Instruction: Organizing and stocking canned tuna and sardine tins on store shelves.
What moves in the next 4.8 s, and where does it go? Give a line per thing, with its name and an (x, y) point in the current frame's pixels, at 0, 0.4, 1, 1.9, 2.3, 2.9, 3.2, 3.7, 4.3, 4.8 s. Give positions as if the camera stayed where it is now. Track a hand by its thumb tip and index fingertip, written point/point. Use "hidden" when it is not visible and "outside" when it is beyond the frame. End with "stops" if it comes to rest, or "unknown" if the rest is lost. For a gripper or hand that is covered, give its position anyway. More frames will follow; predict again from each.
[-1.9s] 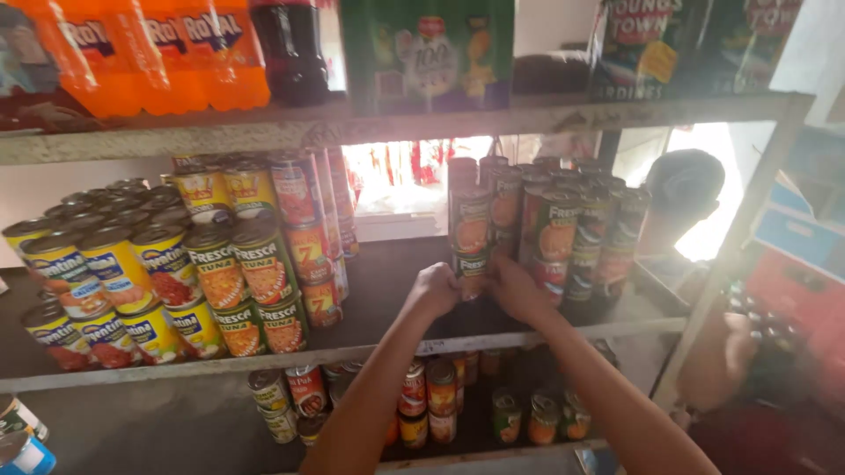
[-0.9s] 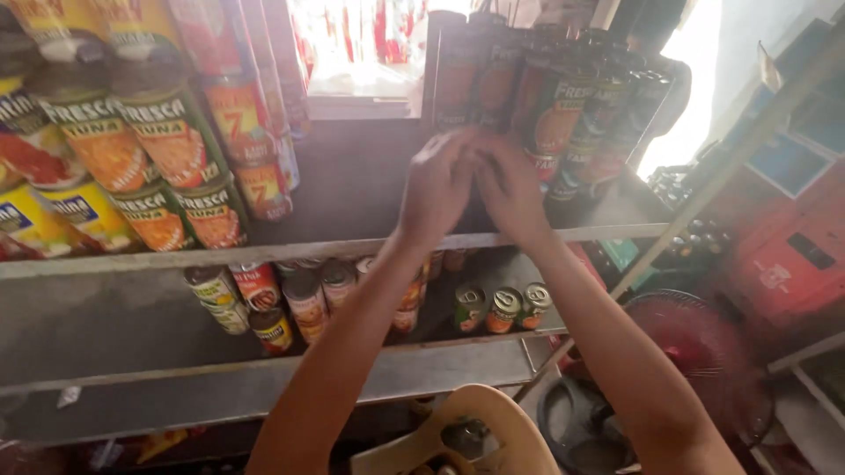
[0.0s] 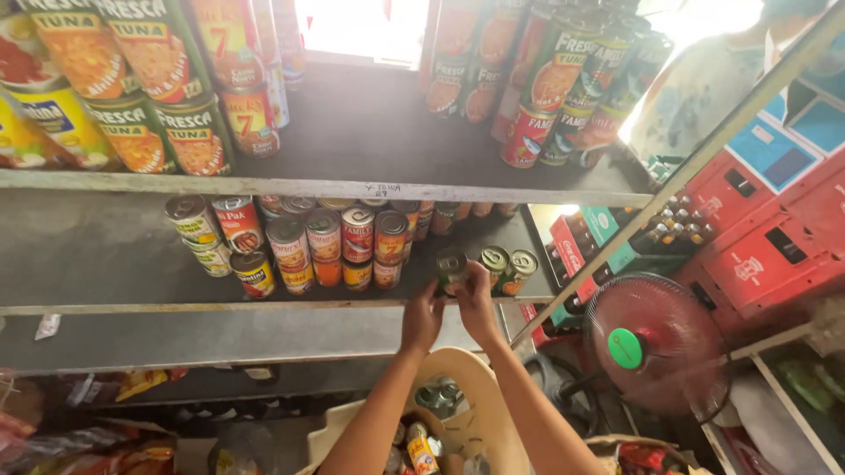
green and blue Fresca tuna can: (452, 273) (499, 233) (449, 133) (444, 132) (444, 132) (444, 132) (444, 132) (449, 137) (490, 123) (509, 109)
green Fresca tuna can: (491, 268) hidden hidden (499, 273) (507, 273) (553, 34) (496, 36) (481, 52) (520, 42) (541, 32)
left hand: (446, 300)/(438, 274) (499, 267)/(472, 225) (460, 157)/(436, 107) (489, 285)/(477, 259) (505, 289)/(494, 269) (536, 65)/(518, 17) (479, 54)/(466, 22) (470, 139)/(441, 135) (480, 128)/(469, 110) (503, 128)/(509, 101)
right hand: (458, 287)/(467, 262) (517, 267)/(539, 234) (495, 141)/(499, 114) (502, 296)/(511, 280) (512, 292)/(520, 274) (559, 89)/(584, 40) (505, 67)/(517, 25) (479, 138)/(494, 126) (496, 142)/(504, 113) (510, 142)/(507, 121)

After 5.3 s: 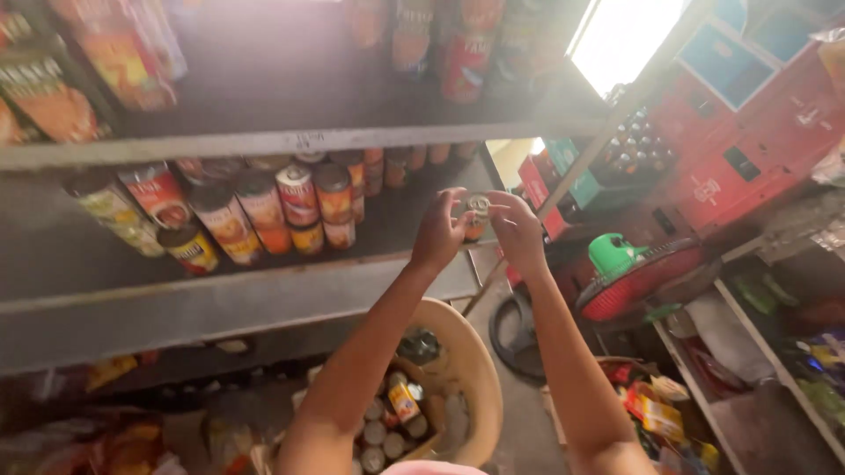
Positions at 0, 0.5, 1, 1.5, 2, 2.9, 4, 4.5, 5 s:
green and blue Fresca tuna can: (475, 216) (479, 203) (394, 50) (357, 70) (388, 71) stops
green Fresca tuna can: hidden hidden hidden hidden hidden (482, 159) (390, 229) stops
green Fresca tuna can: hidden hidden hidden hidden hidden hidden hidden (462, 116) (463, 148)
green Fresca tuna can: hidden hidden hidden hidden hidden hidden hidden (456, 141) (454, 188)
left hand: (470, 215)/(466, 194) (471, 216)/(462, 187) (375, 40)/outside (371, 113)/(359, 72) (461, 230)/(464, 209) (485, 182)/(468, 140) (454, 224)/(446, 200) (457, 156)/(455, 132) (457, 206)/(448, 177)
right hand: (494, 215)/(490, 207) (479, 224)/(494, 196) (414, 58)/outside (389, 97)/(397, 70) (466, 221)/(463, 205) (489, 163)/(497, 144) (453, 208)/(452, 191) (455, 137)/(461, 114) (454, 182)/(456, 163)

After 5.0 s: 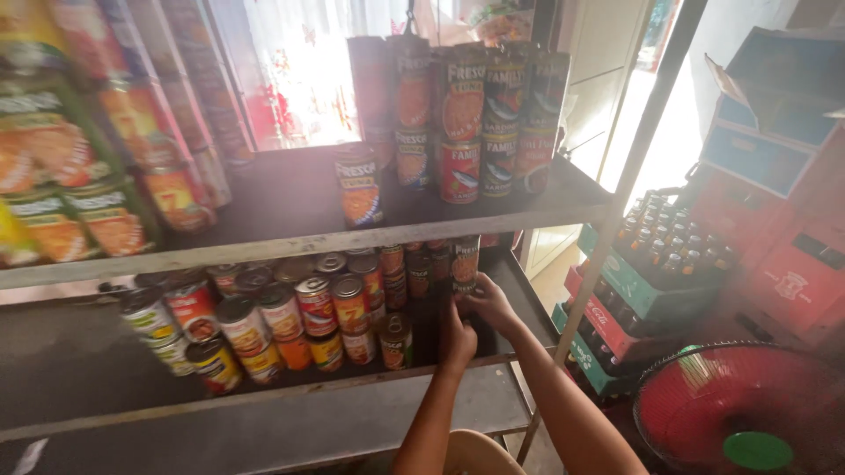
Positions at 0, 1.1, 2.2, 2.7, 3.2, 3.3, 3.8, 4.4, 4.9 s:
green Fresca tuna can: (396, 342) (396, 342) (396, 342) (396, 342) (396, 342) (396, 342) (384, 333) (343, 134) (348, 149)
green Fresca tuna can: (463, 260) (418, 311) stops
green Fresca tuna can: (463, 301) (421, 350) stops
green Fresca tuna can: hidden hidden (463, 256) (458, 298) (451, 310) stops
green Fresca tuna can: hidden hidden (463, 283) (457, 338) (452, 347) stops
left hand: (467, 319)/(454, 290) (470, 341)/(454, 318) (457, 280)/(449, 268) (467, 358)/(458, 335) (385, 383)/(370, 365) (380, 378)/(363, 356) (372, 349)/(363, 327) (325, 136)/(309, 118) (333, 160)/(315, 137)
right hand: (460, 294)/(461, 276) (461, 320)/(462, 302) (457, 281)/(460, 251) (460, 341)/(461, 313) (458, 367)/(461, 349) (421, 384)/(418, 367) (393, 365)/(404, 337) (355, 149)/(364, 101) (355, 165)/(361, 120)

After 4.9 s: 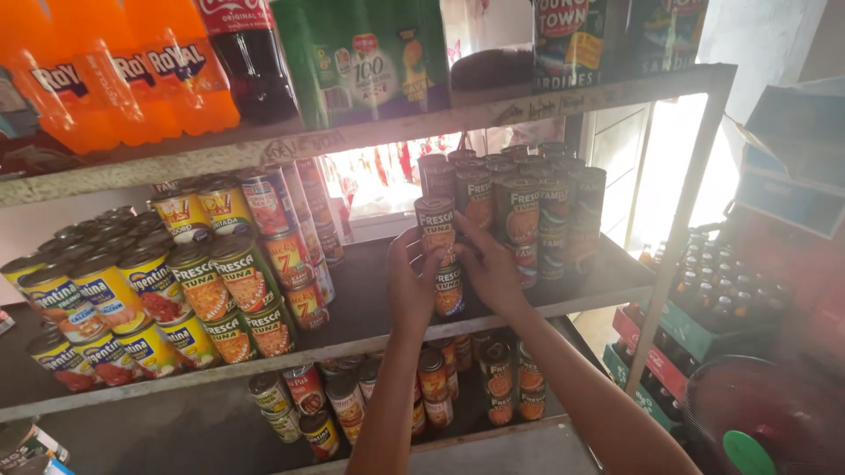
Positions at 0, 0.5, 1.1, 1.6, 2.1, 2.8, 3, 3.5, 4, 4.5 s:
green and blue Fresca tuna can: (448, 288) (449, 279) (455, 250) (448, 250) stops
green Fresca tuna can: (437, 231) (440, 226) (450, 205) (442, 206) stops
green Fresca tuna can: (496, 369) (496, 369) (496, 369) (496, 369) (491, 365) (433, 269) (429, 276) (423, 283) stops
green Fresca tuna can: (499, 408) (499, 408) (499, 408) (499, 408) (499, 408) (499, 408) (499, 408) (491, 394) (493, 387) (468, 311)
left hand: (440, 250)/(422, 232) (450, 289)/(427, 281) (454, 260)/(437, 258) (486, 327)/(486, 322) (489, 378)/(476, 357) (433, 282)/(411, 255) (433, 288)/(416, 260) (478, 412)/(464, 392) (487, 396)/(475, 376) (458, 338)/(437, 308)
right hand: (456, 251)/(459, 214) (463, 283)/(470, 266) (467, 283)/(461, 256) (517, 337)/(513, 318) (513, 397)/(511, 357) (456, 292)/(451, 252) (444, 288)/(446, 257) (505, 416)/(503, 397) (502, 412)/(505, 392) (482, 341)/(491, 311)

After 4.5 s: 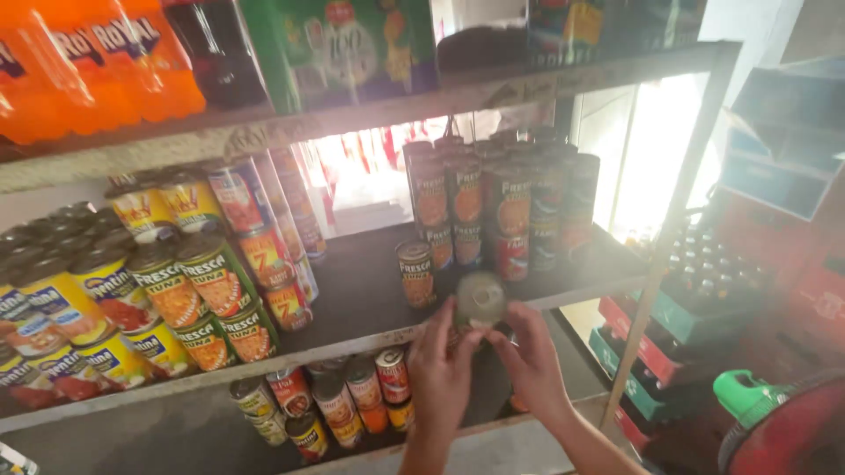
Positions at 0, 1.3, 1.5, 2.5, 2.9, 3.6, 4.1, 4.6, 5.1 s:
green Fresca tuna can: (417, 274) (427, 268) (416, 259) (421, 210) stops
green Fresca tuna can: (481, 303) (412, 207) (402, 202) (408, 168) (411, 168) (412, 155) stops
green Fresca tuna can: (535, 355) (535, 355) (535, 355) hidden hidden hidden (542, 343) (497, 294) (431, 258)
left hand: (473, 333)/(449, 301) (416, 262)/(396, 248) (418, 278)/(394, 258) (403, 226)/(396, 217) (404, 224)/(402, 216) (454, 326)/(447, 293) (536, 356)/(523, 331) (485, 319)/(465, 284) (447, 301)/(437, 279)
right hand: (497, 335)/(506, 303) (438, 266)/(440, 249) (424, 263)/(430, 254) (408, 215)/(405, 210) (411, 210)/(418, 200) (465, 323)/(452, 292) (554, 356)/(556, 331) (521, 315)/(522, 279) (474, 288)/(473, 257)

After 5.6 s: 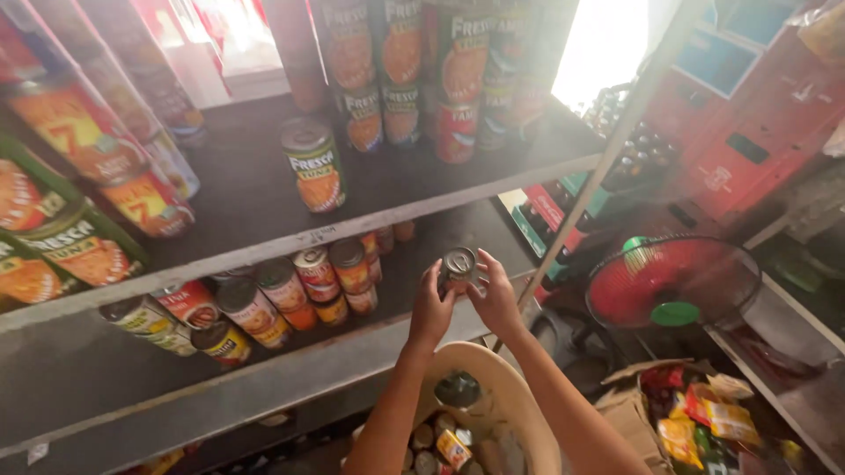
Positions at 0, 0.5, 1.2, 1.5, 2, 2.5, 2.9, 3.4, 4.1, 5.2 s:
green Fresca tuna can: (314, 165) (314, 165) (314, 165) (312, 172) (316, 126) (333, 103) (342, 100) (321, 97) stops
green Fresca tuna can: (457, 269) (482, 241) (292, 74) (296, 86) (305, 49) (322, 26) (330, 18) (300, 21) stops
green Fresca tuna can: hidden hidden hidden hidden hidden hidden hidden hidden (435, 230) (543, 149)
left hand: (455, 284)/(438, 257) (466, 262)/(451, 225) (258, 98)/(218, 58) (292, 184)/(274, 182) (292, 131)/(285, 125) (311, 102)/(302, 91) (315, 121)/(312, 107) (470, 342)/(461, 312) (441, 243)/(426, 227) (545, 181)/(503, 137)
right hand: (466, 283)/(480, 249) (482, 263)/(492, 234) (307, 109)/(301, 54) (319, 169)/(329, 144) (302, 136)/(319, 129) (317, 117)/(326, 95) (316, 127)/(312, 91) (475, 346)/(467, 318) (438, 237)/(438, 212) (545, 179)/(553, 128)

